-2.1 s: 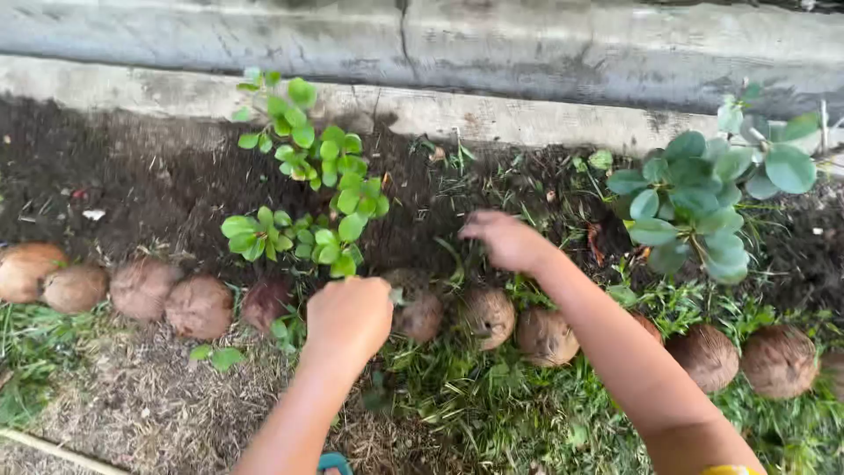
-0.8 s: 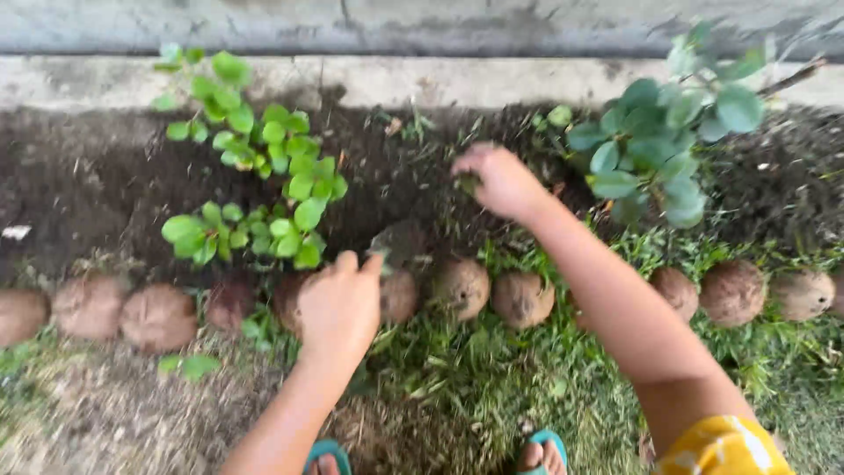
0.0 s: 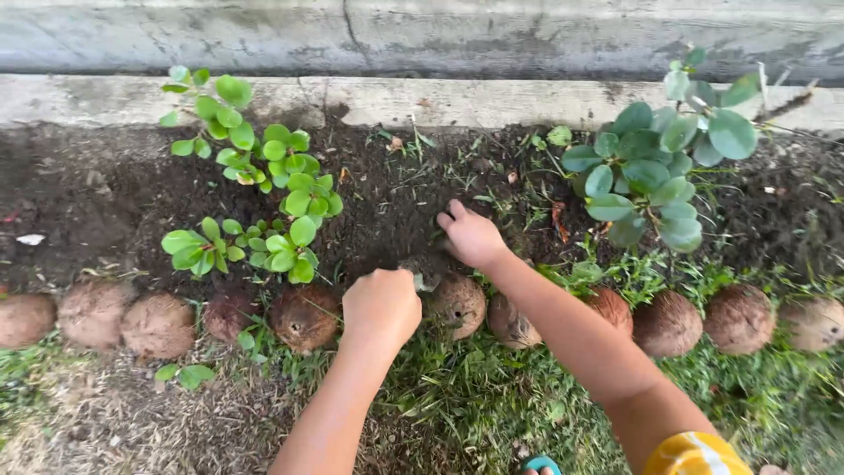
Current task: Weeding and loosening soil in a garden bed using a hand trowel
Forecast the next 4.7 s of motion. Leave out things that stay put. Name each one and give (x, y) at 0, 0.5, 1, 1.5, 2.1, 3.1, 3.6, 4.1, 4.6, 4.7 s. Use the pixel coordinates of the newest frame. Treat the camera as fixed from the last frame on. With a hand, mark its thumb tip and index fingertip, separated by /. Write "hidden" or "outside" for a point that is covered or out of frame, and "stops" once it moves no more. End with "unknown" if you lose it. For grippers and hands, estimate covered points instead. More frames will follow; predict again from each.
hand trowel with pale green handle: (419, 278) (424, 258) (409, 277) (424, 252) (428, 261) (441, 289) (444, 293) (467, 280) (453, 274) (486, 267)
left hand: (402, 295)/(402, 296) (419, 276)/(421, 263) (399, 303)/(401, 290) (415, 269)/(416, 258) (418, 283)/(402, 275) (409, 321)/(416, 297) (411, 309)/(421, 297) (451, 307)/(452, 308) (432, 292)/(432, 298) (472, 299)/(470, 295)
right hand: (451, 244)/(444, 222) (452, 211)/(445, 203) (452, 226)/(447, 225) (461, 208)/(462, 196) (491, 220)/(506, 186) (491, 297)/(485, 263) (503, 266)/(496, 246) (507, 245)/(496, 238) (512, 236)/(509, 232) (515, 231)/(516, 223)

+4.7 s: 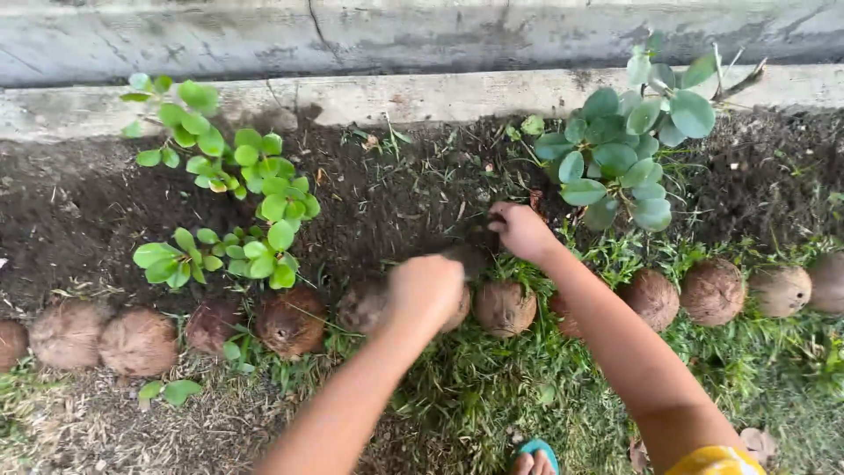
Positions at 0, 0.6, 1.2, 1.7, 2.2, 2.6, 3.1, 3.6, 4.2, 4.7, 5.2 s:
hand trowel with pale green handle: (462, 263) (408, 264) (404, 282) (435, 270) (435, 258) (430, 280) (462, 248) (429, 267) (442, 274) (480, 304) (504, 301)
left hand: (449, 295)/(447, 291) (394, 279)/(395, 280) (384, 300)/(391, 293) (422, 285)/(423, 286) (429, 275)/(433, 271) (416, 302)/(419, 292) (461, 277)/(459, 274) (395, 292)/(408, 268) (411, 318)/(411, 279) (462, 326)/(463, 308) (484, 308)/(486, 303)
right hand: (491, 227)/(492, 219) (492, 232)/(480, 223) (472, 244)/(465, 237) (466, 242)/(463, 236) (473, 223)/(474, 215) (505, 234)/(507, 224) (502, 220)/(505, 212) (531, 227)/(527, 209) (500, 287)/(516, 253) (542, 256)/(549, 238) (528, 267)/(524, 262)

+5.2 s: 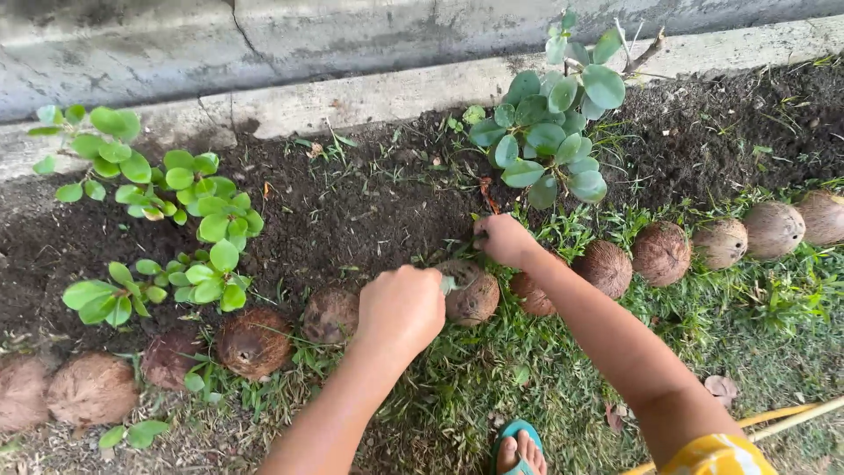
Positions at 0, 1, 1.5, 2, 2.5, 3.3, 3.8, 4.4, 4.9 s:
hand trowel with pale green handle: (450, 281) (445, 258) (415, 246) (389, 265) (382, 268) (375, 251) (360, 269) (402, 284) (413, 279)
left hand: (431, 290)/(434, 286) (444, 274)/(444, 270) (401, 270)/(408, 261) (375, 287)/(366, 283) (364, 293)/(357, 277) (357, 286)/(349, 269) (348, 298)/(347, 273) (384, 302)/(389, 308) (402, 293)/(403, 295)
right hand: (480, 246)/(476, 242) (486, 238)/(488, 236) (500, 215)/(493, 217) (444, 343)/(425, 322) (490, 234)/(489, 239) (454, 254)/(452, 257) (443, 279)/(425, 261) (469, 243)/(459, 237) (449, 276)/(418, 266)

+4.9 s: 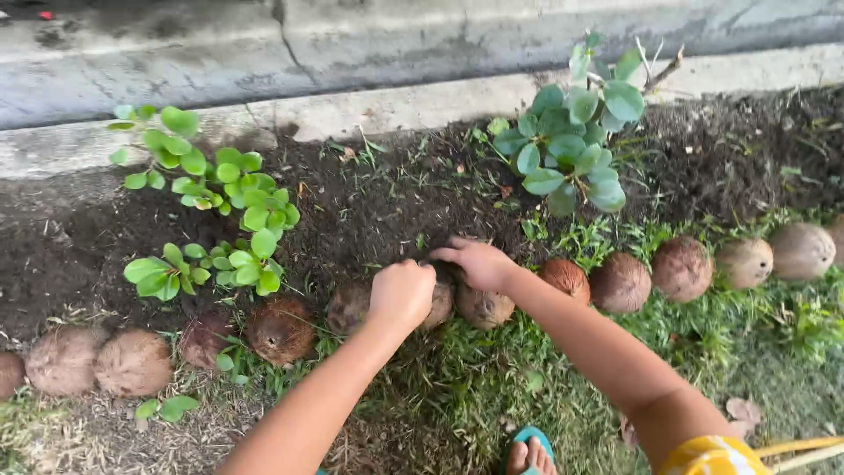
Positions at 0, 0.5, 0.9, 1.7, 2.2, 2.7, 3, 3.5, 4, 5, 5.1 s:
hand trowel with pale green handle: (430, 268) (428, 265) (391, 230) (484, 238) (538, 258) (546, 234) (526, 238) (540, 251) (546, 231) (377, 228) (358, 230)
left hand: (419, 280)/(419, 283) (419, 284)/(418, 277) (381, 262)/(365, 240) (456, 269)/(458, 250) (521, 272)/(523, 270) (535, 252)/(534, 243) (520, 262)/(513, 259) (528, 264)/(524, 259) (545, 243)/(540, 245) (375, 243)/(371, 233) (354, 245)/(350, 235)
right hand: (463, 269)/(434, 258) (463, 232)/(455, 232) (534, 235)/(536, 231) (560, 251)/(568, 224) (558, 240)/(557, 235) (558, 208)/(556, 207) (602, 197)/(601, 192) (556, 234)/(565, 218) (556, 217)/(562, 219) (480, 147)/(483, 132) (499, 140)/(520, 116)

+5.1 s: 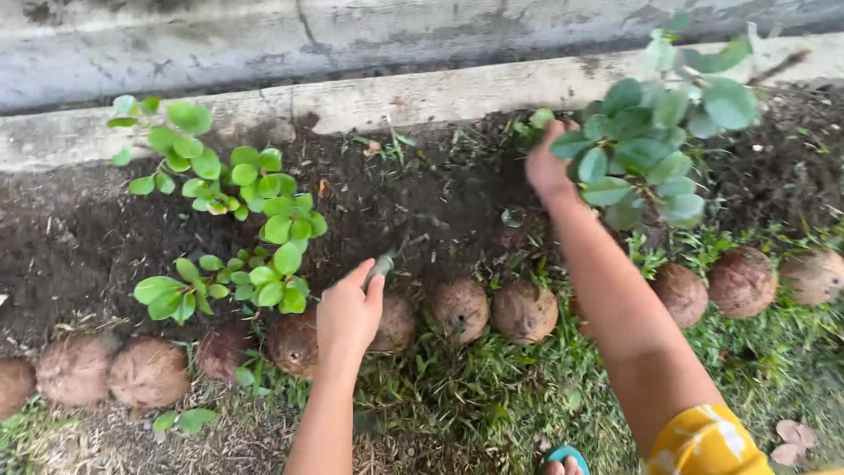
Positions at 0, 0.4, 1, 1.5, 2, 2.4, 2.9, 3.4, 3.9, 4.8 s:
hand trowel with pale green handle: (385, 263) (389, 269) (398, 277) (391, 287) (376, 288) (388, 296) (354, 284) (363, 281) (366, 215) (367, 287)
left hand: (381, 281)/(376, 267) (378, 293)/(378, 274) (389, 301)/(387, 279) (382, 309)/(377, 287) (364, 314)/(359, 293) (374, 322)/(370, 299) (349, 312)/(340, 294) (360, 309)/(353, 291) (364, 240)/(359, 228) (362, 309)/(354, 291)
right hand: (534, 152)/(557, 126) (570, 179)/(555, 171) (528, 144)/(521, 146) (404, 169)/(437, 136) (370, 180)/(344, 164) (460, 154)/(451, 140) (424, 316)/(408, 302) (422, 175)/(422, 157) (443, 169)/(447, 160) (502, 289)/(492, 280)

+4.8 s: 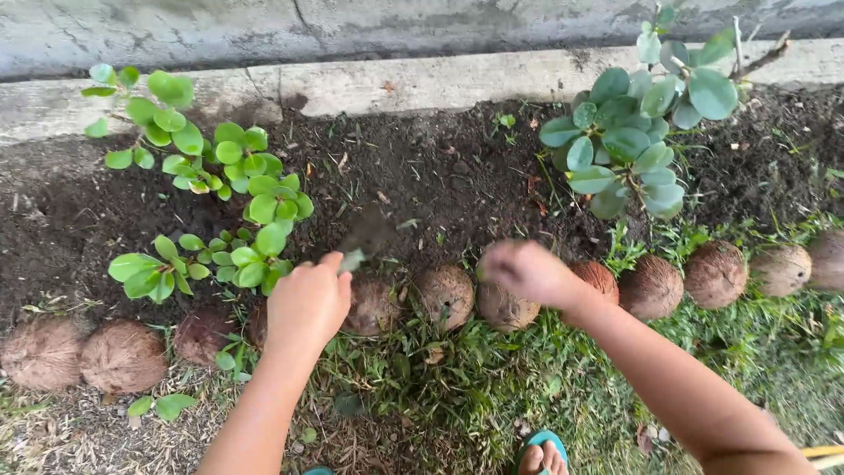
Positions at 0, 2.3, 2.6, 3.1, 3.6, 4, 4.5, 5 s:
hand trowel with pale green handle: (355, 256) (400, 271) (385, 258) (382, 264) (387, 264) (387, 267) (438, 260) hidden
left hand: (349, 277)/(341, 261) (388, 290)/(383, 271) (377, 283)/(372, 267) (375, 283)/(367, 265) (379, 288)/(370, 268) (380, 292)/(367, 270) (421, 287)/(413, 258) unknown
right hand: (490, 265)/(481, 255) (526, 160)/(525, 156) (441, 294)/(447, 300) (553, 187)/(576, 172) (548, 212)/(549, 204) (501, 120)/(507, 125) (574, 261)/(569, 253) (553, 204)/(543, 206)

